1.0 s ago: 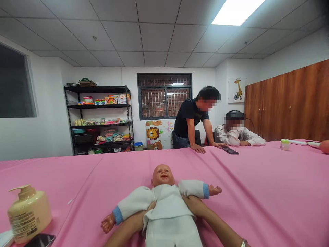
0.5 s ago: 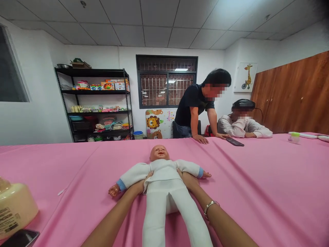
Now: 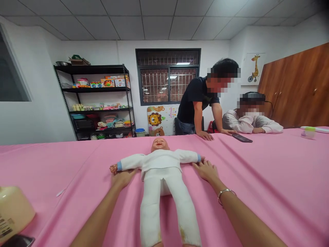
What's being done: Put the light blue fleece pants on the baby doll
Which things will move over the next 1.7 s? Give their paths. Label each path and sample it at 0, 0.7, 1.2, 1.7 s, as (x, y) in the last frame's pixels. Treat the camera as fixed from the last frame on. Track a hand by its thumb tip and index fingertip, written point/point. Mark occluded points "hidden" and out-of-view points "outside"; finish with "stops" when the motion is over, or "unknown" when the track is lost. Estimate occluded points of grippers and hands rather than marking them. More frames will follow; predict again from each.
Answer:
right hand: (193, 164)/(197, 161) (184, 180)/(177, 175) (188, 175)/(180, 171) (191, 179)/(192, 185)

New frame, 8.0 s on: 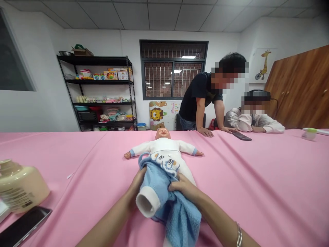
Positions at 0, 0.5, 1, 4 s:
light blue fleece pants: (166, 192) (164, 187) (167, 189) (164, 206)
right hand: (169, 189)/(163, 180) (169, 178)/(164, 167) (175, 186)/(169, 173) unknown

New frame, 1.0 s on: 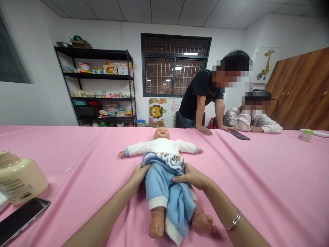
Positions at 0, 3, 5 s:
light blue fleece pants: (166, 184) (162, 200) (165, 181)
left hand: (152, 162)/(154, 162) (165, 192)/(171, 201) (166, 161)/(162, 158)

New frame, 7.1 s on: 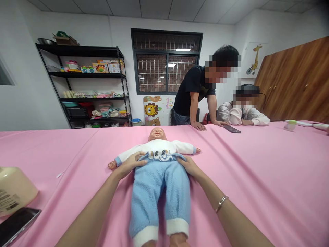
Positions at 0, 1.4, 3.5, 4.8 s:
baby doll: (160, 159) (160, 157) (160, 164) (161, 166)
light blue fleece pants: (161, 185) (161, 181) (165, 190) (166, 188)
left hand: (148, 161)/(148, 155) (141, 170)/(142, 170) (138, 172)/(141, 171) (143, 152)/(143, 154)

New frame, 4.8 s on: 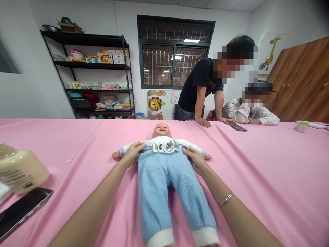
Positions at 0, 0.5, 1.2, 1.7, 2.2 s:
left hand: (147, 145)/(147, 147) (144, 145)/(143, 143) (138, 141)/(141, 140) (138, 141)/(143, 141) (155, 146)/(154, 136)

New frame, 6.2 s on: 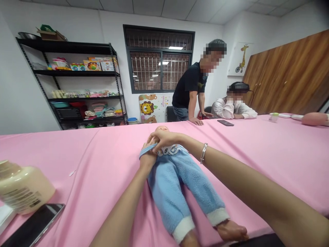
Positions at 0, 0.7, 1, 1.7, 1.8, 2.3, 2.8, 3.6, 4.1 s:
light blue fleece pants: (177, 177) (166, 175) (172, 174) (174, 175) (171, 174) (170, 169) (174, 170) (174, 173) (177, 172)
left hand: (156, 148)/(159, 144) (125, 144)/(124, 147) (121, 151)/(120, 150) (154, 148)/(153, 152) (153, 148)/(154, 150) (151, 149)/(150, 151) (183, 144)/(183, 143) (181, 143)/(180, 141) (185, 142)/(188, 133)
right hand: (154, 154)/(148, 145) (148, 137)/(149, 134) (159, 143)/(160, 139) (183, 151)/(184, 153) (185, 152)/(186, 154) (188, 149)/(188, 152) (188, 143)/(188, 144) (193, 138)/(202, 128) (186, 141)/(181, 136)

